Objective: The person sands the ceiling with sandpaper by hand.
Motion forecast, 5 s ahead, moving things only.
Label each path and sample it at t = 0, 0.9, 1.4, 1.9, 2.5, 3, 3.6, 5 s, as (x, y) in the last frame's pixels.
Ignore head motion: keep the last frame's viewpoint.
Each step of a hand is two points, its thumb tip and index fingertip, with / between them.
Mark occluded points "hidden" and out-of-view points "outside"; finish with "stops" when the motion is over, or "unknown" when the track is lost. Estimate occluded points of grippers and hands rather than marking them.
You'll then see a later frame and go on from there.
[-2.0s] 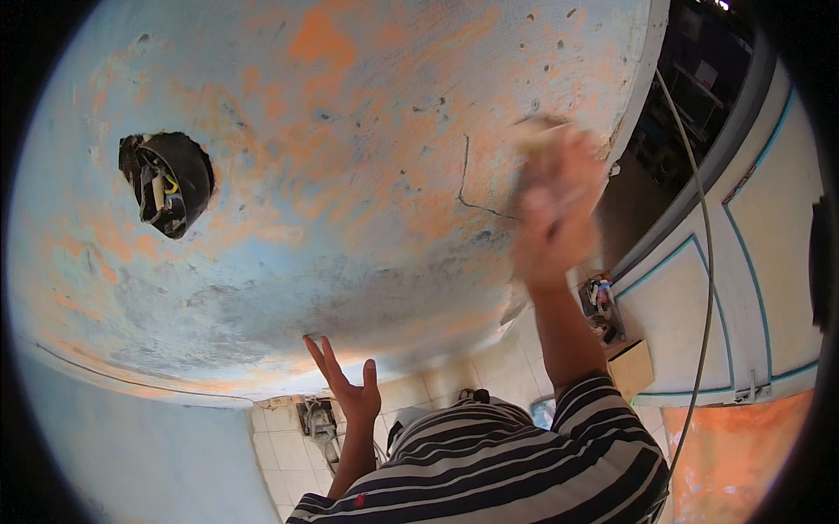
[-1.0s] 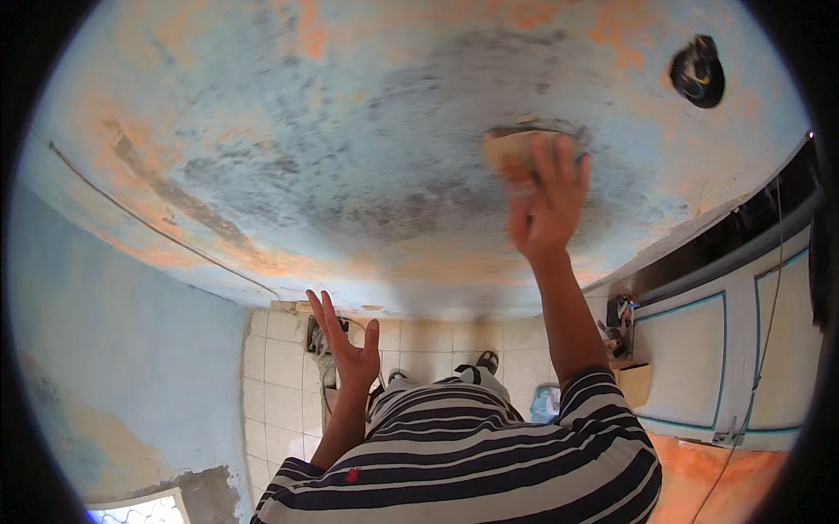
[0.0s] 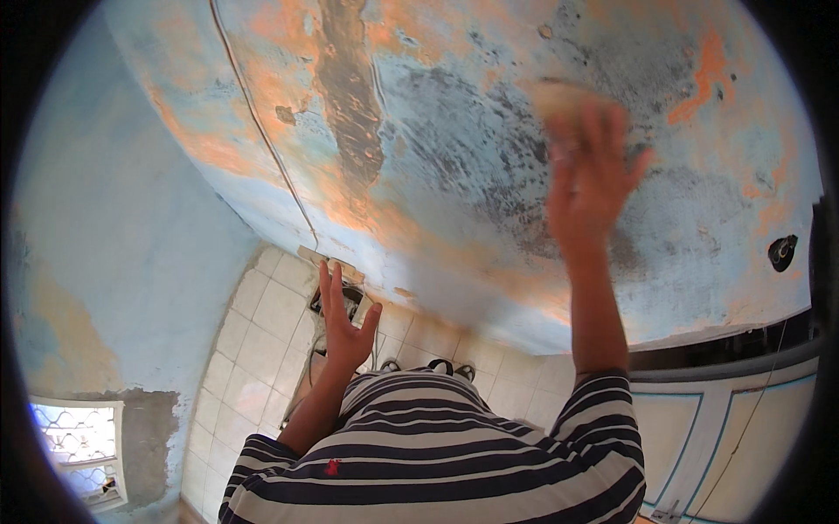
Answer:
folded piece of sandpaper: (561, 103) (457, 60) outside (430, 88) (484, 271) (452, 364) (362, 308) (251, 159)
left hand: (377, 306)/(337, 264) (362, 298)/(319, 261) (355, 309)/(312, 273) (350, 333)/(312, 301) (390, 379)/(352, 350) (408, 406)/(376, 378) (313, 364)/(278, 333) (211, 187)/(200, 160)
right hand: (557, 149)/(551, 119) (489, 68)/(469, 57) (503, 16)/(477, 3) (460, 90)/(437, 81) (481, 286)/(478, 279) (453, 367)/(448, 365) (362, 310)/(361, 311) (249, 162)/(251, 169)

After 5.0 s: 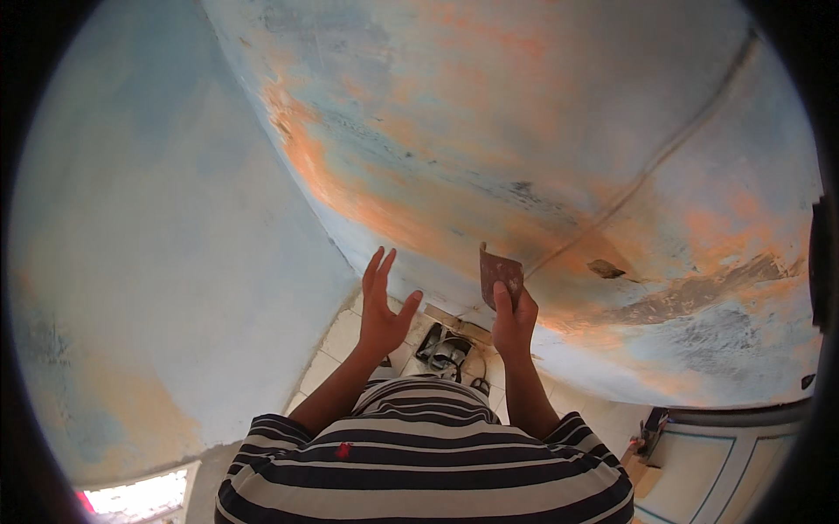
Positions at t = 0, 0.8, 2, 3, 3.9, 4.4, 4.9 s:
folded piece of sandpaper: (499, 278) (556, 290) outside (576, 57) (488, 64) (502, 43) (577, 35)
left hand: (417, 295)/(394, 252) (394, 265)/(372, 218) unknown
right hand: (502, 285)/(496, 290) (548, 294)/(546, 284) (552, 12)/outside (574, 98)/(574, 61) (504, 107)/(493, 69) (527, 90)/(526, 53) (524, 83)/(522, 55)

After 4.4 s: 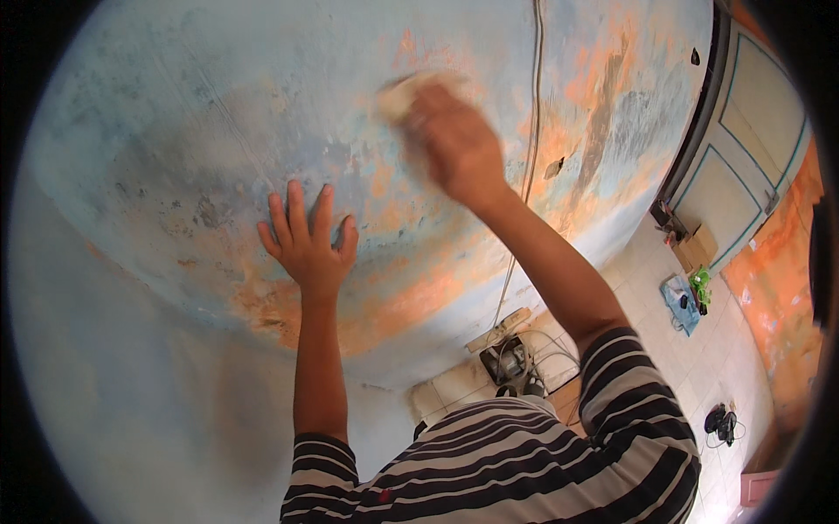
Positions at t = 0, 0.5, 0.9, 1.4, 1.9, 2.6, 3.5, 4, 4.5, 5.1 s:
folded piece of sandpaper: (412, 101) (453, 60) (411, 193) (572, 142) (572, 109) (619, 31) (630, 69) (622, 83) (660, 89) (654, 90)
left hand: (345, 216)/(329, 189) (350, 265)/(319, 241) (387, 289)/(340, 270) (465, 279)/(416, 257) (502, 237)/(459, 225) (519, 218)/(479, 206) (526, 255)/(485, 227) (582, 237)/(554, 207) (613, 174)/(589, 152) (642, 161)/(624, 143)
right hand: (449, 117)/(436, 94) (445, 113)/(436, 97) (440, 204)/(431, 194) (569, 163)/(568, 144) (578, 134)/(571, 123) (600, 63)/(597, 48) (621, 85)/(622, 75) (633, 96)/(633, 87) (656, 105)/(657, 96) (663, 98)/(661, 92)

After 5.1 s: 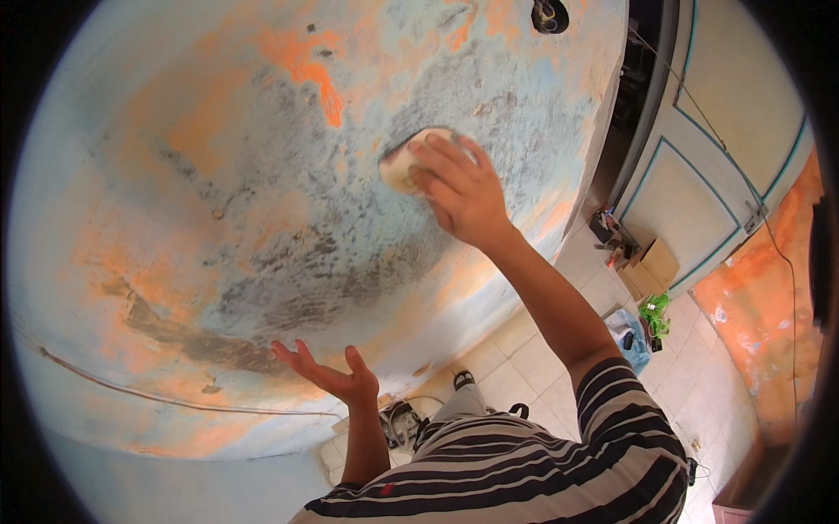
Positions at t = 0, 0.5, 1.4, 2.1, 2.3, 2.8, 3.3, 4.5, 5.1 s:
folded piece of sandpaper: (413, 160) (484, 79) (582, 92) (553, 115) (591, 78) (562, 102) (571, 90) (582, 88) (608, 69)
left hand: (349, 346)/(290, 340) (386, 284)/(321, 279) (486, 208)/(435, 194) (505, 218)/(460, 202) (479, 227)/(431, 226) (408, 260)/(347, 270) (426, 276)/(370, 264) (423, 281)/(368, 275) (440, 239)/(382, 258)
right hand: (446, 166)/(436, 155) (488, 111)/(485, 89) (583, 111)/(584, 93) (580, 115)/(571, 101) (590, 103)/(584, 86) (574, 116)/(573, 103) (577, 106)/(582, 98) (576, 108)/(581, 94) (596, 86)/(599, 80)

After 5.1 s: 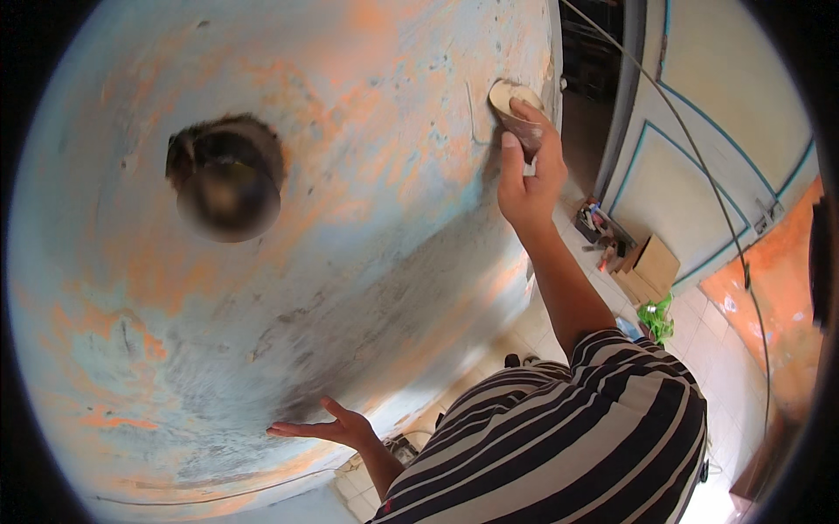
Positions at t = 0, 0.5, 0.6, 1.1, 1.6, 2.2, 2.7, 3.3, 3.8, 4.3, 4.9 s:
folded piece of sandpaper: (516, 110) (468, 120) (535, 74) (448, 159) (467, 124) (379, 209) (325, 324) (312, 338) (314, 335) (346, 316) (469, 174)
left hand: (322, 398)/(273, 427) (376, 365)/(318, 387) (375, 366)/(317, 387) (400, 380)/(339, 407) unknown
right hand: (497, 150)/(499, 138) (497, 139)/(489, 111) (512, 129)/(506, 100) (487, 162)/(478, 137) (482, 156)/(477, 129) (384, 276)/(374, 239) (340, 353)/(321, 329) (327, 365)/(305, 341) (330, 370)/(322, 362) (356, 345)/(346, 329) (493, 193)/(487, 163)

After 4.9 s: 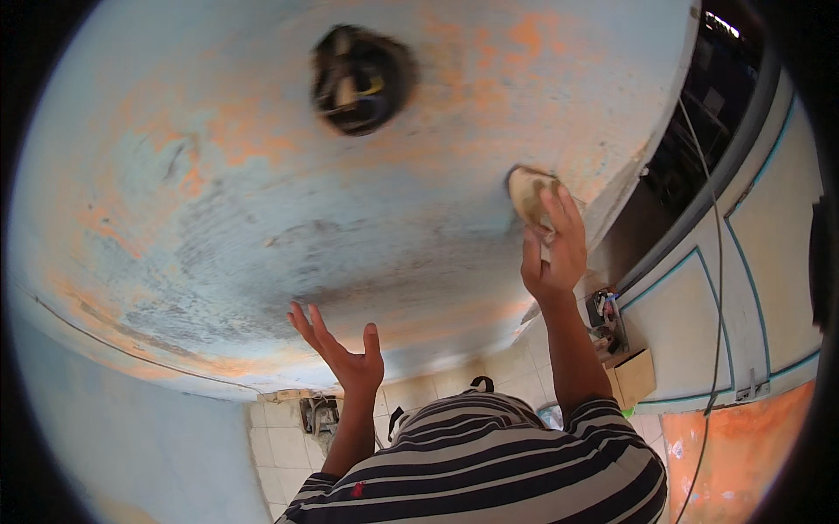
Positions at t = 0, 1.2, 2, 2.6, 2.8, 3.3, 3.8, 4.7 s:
folded piece of sandpaper: (534, 196) (407, 227) (341, 245) (338, 253) (346, 254) (326, 260) (320, 258) (411, 231)
left hand: (370, 323)/(311, 304) (324, 343)/(270, 329) (293, 347)/(243, 326) (298, 354)/(250, 329) (299, 356)/(252, 331) (299, 357)/(250, 333) (296, 355)/(248, 333) (359, 336)/(298, 321)
right hand: (544, 222)/(553, 195) (412, 255)/(395, 234) (336, 278)/(315, 266) (333, 286)/(323, 265) (337, 290)/(327, 267) (328, 292)/(315, 273) (325, 290)/(315, 272) (426, 267)/(408, 253)

